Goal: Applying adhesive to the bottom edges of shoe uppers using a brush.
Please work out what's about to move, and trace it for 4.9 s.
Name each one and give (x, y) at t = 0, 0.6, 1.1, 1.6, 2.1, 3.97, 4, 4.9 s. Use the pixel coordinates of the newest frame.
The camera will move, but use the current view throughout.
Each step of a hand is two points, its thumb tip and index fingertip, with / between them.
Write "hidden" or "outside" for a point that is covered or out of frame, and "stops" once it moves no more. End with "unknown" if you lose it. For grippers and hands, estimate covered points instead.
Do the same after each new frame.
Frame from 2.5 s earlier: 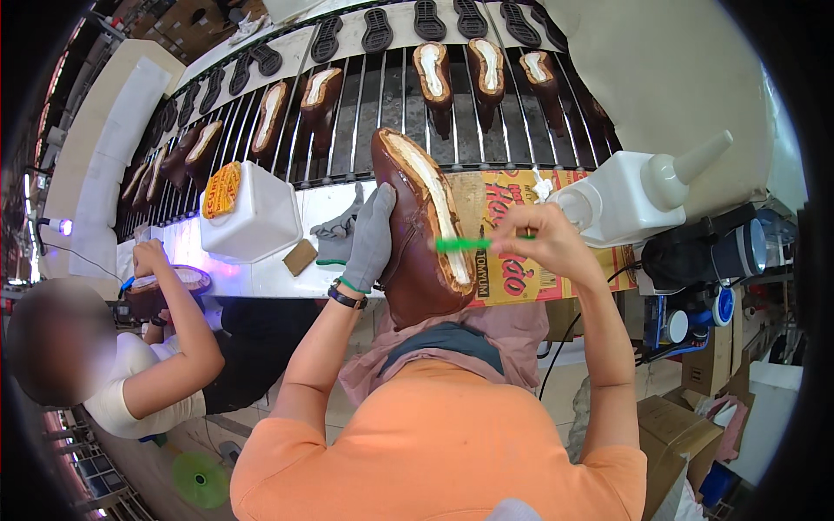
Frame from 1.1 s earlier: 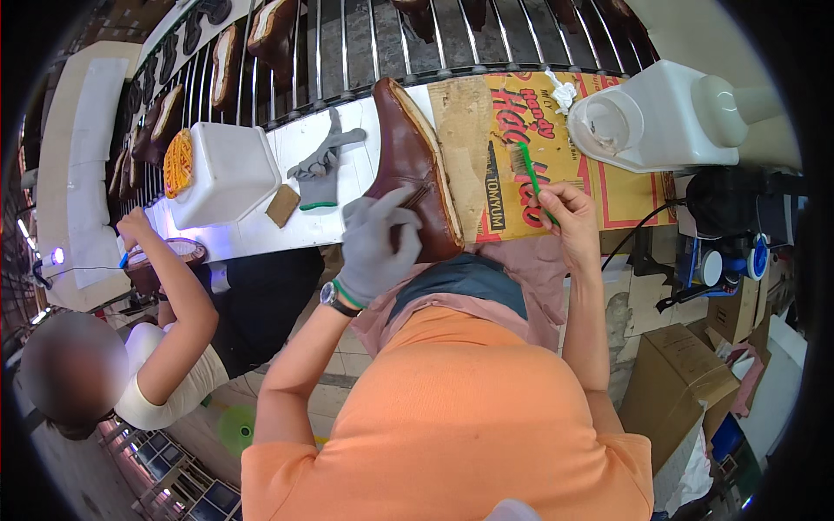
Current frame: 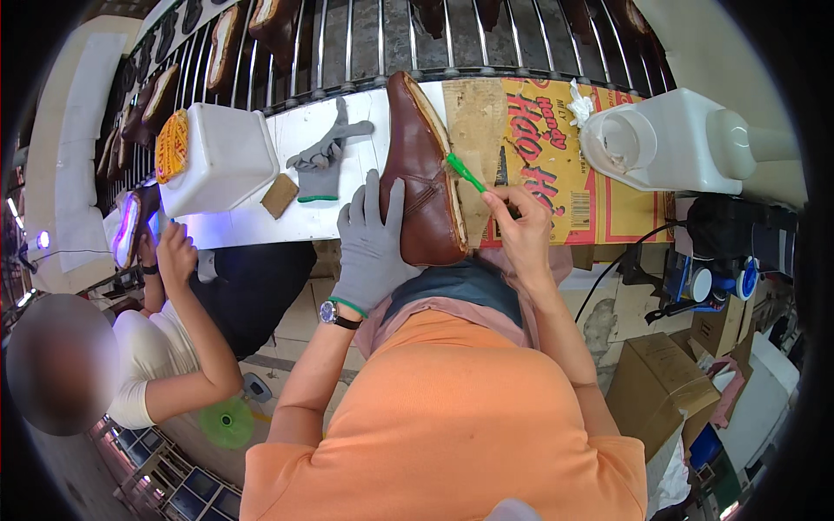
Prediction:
green toothbrush: (474, 180) (523, 206) (585, 187) (570, 132) outside (655, 184) (654, 183) (628, 152)
brown leather boot upper: (422, 176) (382, 166) (310, 8) (301, 14) stops
brown leather boot upper: (489, 12) (489, 12) (489, 12) (489, 12) (489, 12) (413, 170) (411, 170) (390, 198)
left hand: (423, 258)/(397, 181) (391, 237)/(369, 173) (318, 33)/(312, 24) (393, 79)/(351, 59) (405, 64)/(402, 51) (454, 188)/(424, 151) (452, 191)/(421, 155) (427, 217)/(398, 185)
right hand: (491, 198)/(493, 194) (526, 222)/(519, 218) (587, 205)/(578, 205) (565, 150)/(552, 152) (497, 10)/(511, 11) (661, 211)/(660, 202) (660, 209)/(659, 200) (640, 185)/(640, 174)

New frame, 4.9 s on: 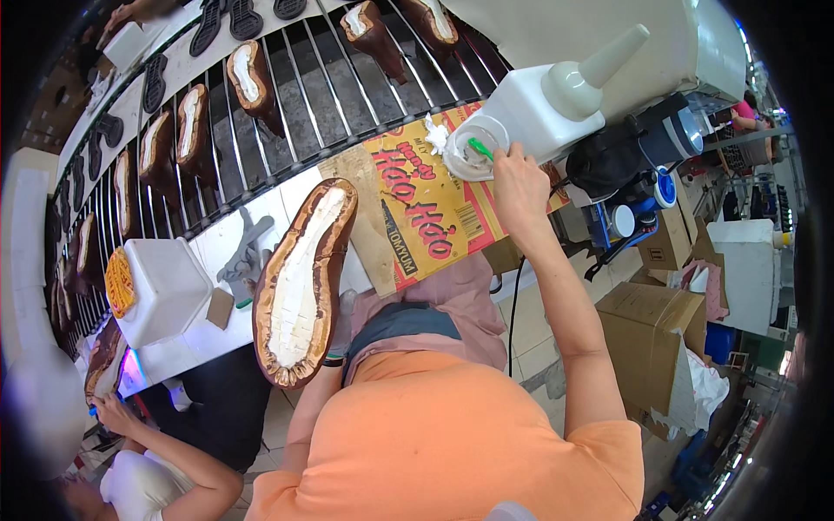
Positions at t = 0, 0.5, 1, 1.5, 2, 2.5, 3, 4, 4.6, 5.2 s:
green toothbrush: (485, 152) (497, 165) (425, 281) (406, 257) (403, 209) (397, 191) (397, 276) (402, 244) (393, 276) (352, 202)
brown leather boot upper: (304, 281) (350, 290) (387, 285) (392, 285) (394, 280) (386, 282) (389, 281) (387, 294) (385, 256) (371, 205)
left hand: (338, 285)/(305, 267) (376, 299)/(346, 284) (397, 287)/(365, 277) (398, 290)/(359, 288) (395, 285)/(371, 282) (408, 278)/(346, 268) (391, 279)/(342, 264) (397, 290)/(352, 248) (391, 310)/(370, 218) (338, 263)/(375, 192)
right hand: (507, 174)/(503, 165) (500, 184)/(506, 173) (445, 288)/(439, 273) (427, 269)/(428, 262) (425, 220)/(433, 220) (416, 200)/(420, 205) (422, 285)/(424, 278) (426, 258)/(429, 254) (417, 285)/(407, 264) (395, 192)/(388, 175)

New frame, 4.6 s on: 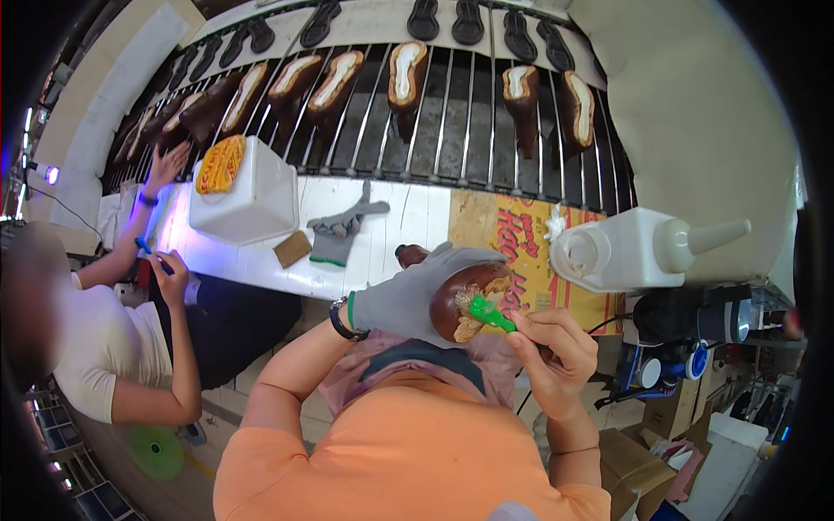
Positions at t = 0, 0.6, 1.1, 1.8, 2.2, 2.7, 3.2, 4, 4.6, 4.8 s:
green toothbrush: (496, 318) (502, 245) (529, 139) (576, 270) (625, 226) (644, 242) (629, 248) (583, 275) (569, 281) (567, 284)
brown leather boot upper: (469, 297) (481, 248) (472, 242) (433, 238) (424, 259) (423, 261) (426, 264) (461, 246) (406, 221) (393, 209)
left hand: (464, 343)/(496, 263) (443, 281)/(500, 244) (443, 272)/(477, 238) (424, 280)/(435, 226) (411, 268)/(419, 234) (416, 289)/(428, 235) (426, 293)/(435, 231) (457, 294)/(444, 235) (402, 250)/(394, 214) (345, 213)/(372, 189)
right hand: (508, 335)/(514, 315) (536, 258)/(540, 243) (579, 157)/(577, 149) (578, 301)/(581, 284) (613, 251)/(619, 248) (629, 268)/(629, 266) (619, 276)/(620, 272) (575, 276)/(583, 275) (565, 295)/(568, 293) (563, 295)/(567, 294)

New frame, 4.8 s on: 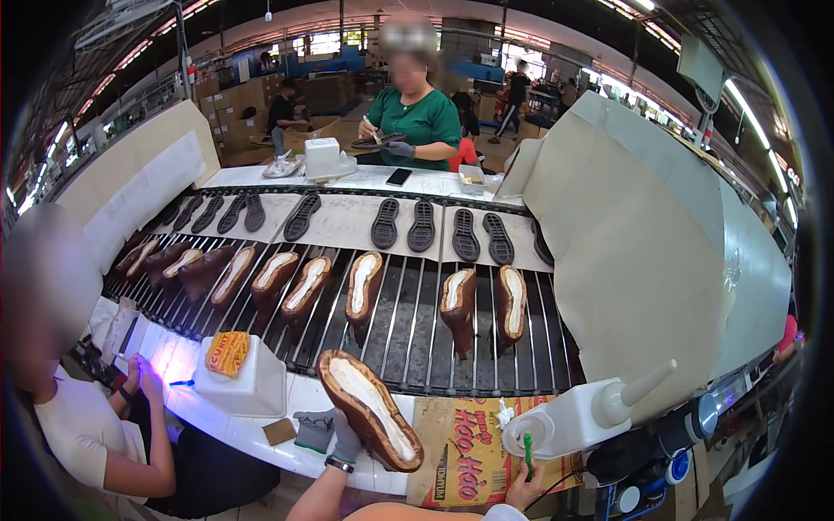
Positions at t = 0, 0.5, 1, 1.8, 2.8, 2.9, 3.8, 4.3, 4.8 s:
green toothbrush: (528, 455) (530, 455) (533, 460) (539, 453) (544, 454) (550, 456) (526, 442) (538, 453) (544, 450)
brown leather boot upper: (370, 409) (353, 417) (362, 421) (365, 419) (362, 426) (364, 424) (362, 426) (362, 431) (373, 430)
left hand: (331, 410)/(352, 390) (357, 417)/(384, 412) (371, 417)/(389, 415) (375, 410)/(384, 386) (383, 412)/(400, 403) (387, 420)/(397, 408) (370, 429)/(387, 416) (370, 433)/(388, 418) (364, 420)/(392, 420)
right hand: (525, 464)/(528, 463) (527, 466)/(530, 465) (528, 467)/(534, 470) (541, 468)/(532, 478) (540, 478)/(543, 471) (547, 479)/(551, 472) (521, 463)/(518, 464) (528, 466)/(524, 470) (534, 464)/(525, 470)

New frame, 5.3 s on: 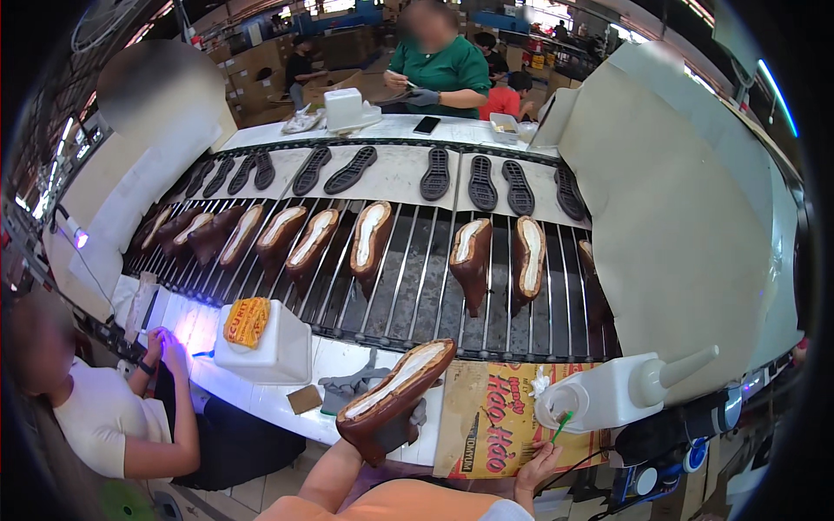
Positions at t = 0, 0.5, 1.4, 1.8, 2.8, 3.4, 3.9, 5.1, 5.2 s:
green toothbrush: (559, 429) (556, 426) (553, 424) (550, 423) (617, 436) (573, 420) (565, 409) (500, 436) (500, 433)
brown leather boot upper: (395, 397) (397, 395) (393, 397) (393, 395) (410, 417) (444, 439) (426, 446) (460, 437) (459, 437)
left hand: (410, 403)/(432, 393) (412, 417)/(430, 397) (418, 428)/(429, 391) (414, 423)/(425, 379) (422, 438)/(431, 434) (419, 396)/(454, 400) (402, 412)/(444, 418) (441, 408)/(457, 402) (443, 410)/(457, 402)
right hand: (552, 443)/(541, 447) (550, 443)/(539, 446) (550, 441)/(537, 443) (547, 441)/(537, 442) (596, 457)/(607, 448) (579, 436)/(587, 435) (575, 426)/(581, 426) (514, 451)/(518, 444) (514, 447)/(519, 440)

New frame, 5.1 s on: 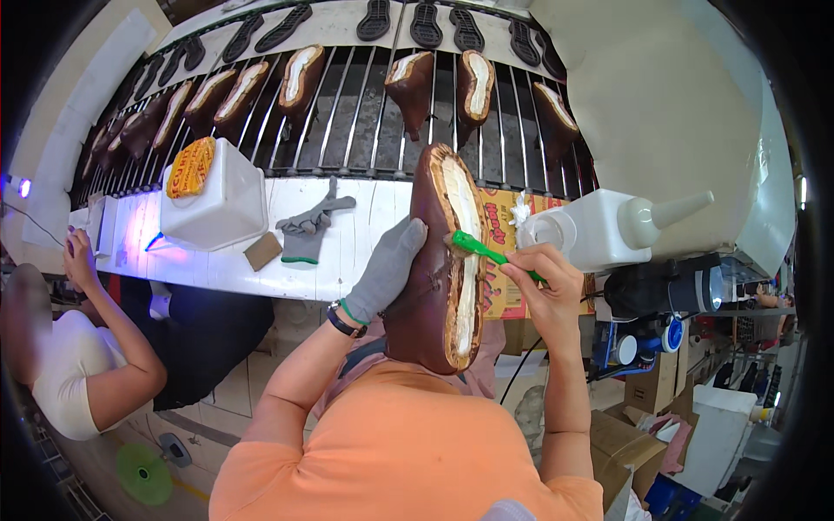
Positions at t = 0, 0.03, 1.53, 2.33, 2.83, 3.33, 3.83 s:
green toothbrush: (489, 253) (489, 249) (472, 155) (460, 274) (460, 290) (474, 301) (492, 291)
brown leather boot upper: (440, 260) (440, 260) (440, 233) (439, 228) (433, 229) (431, 243) (446, 251)
left hand: (416, 220)/(432, 221) (418, 222)/(432, 221) (409, 191)/(425, 209) (407, 184)/(429, 198) (417, 186)/(429, 201) (410, 196)/(427, 214) (421, 194)/(445, 213)
right hand: (507, 272)/(511, 261) (507, 266)/(512, 257) (494, 165)/(501, 163) (479, 278)/(483, 270) (480, 295)/(483, 289) (497, 298)/(502, 291) (515, 295)/(520, 289)

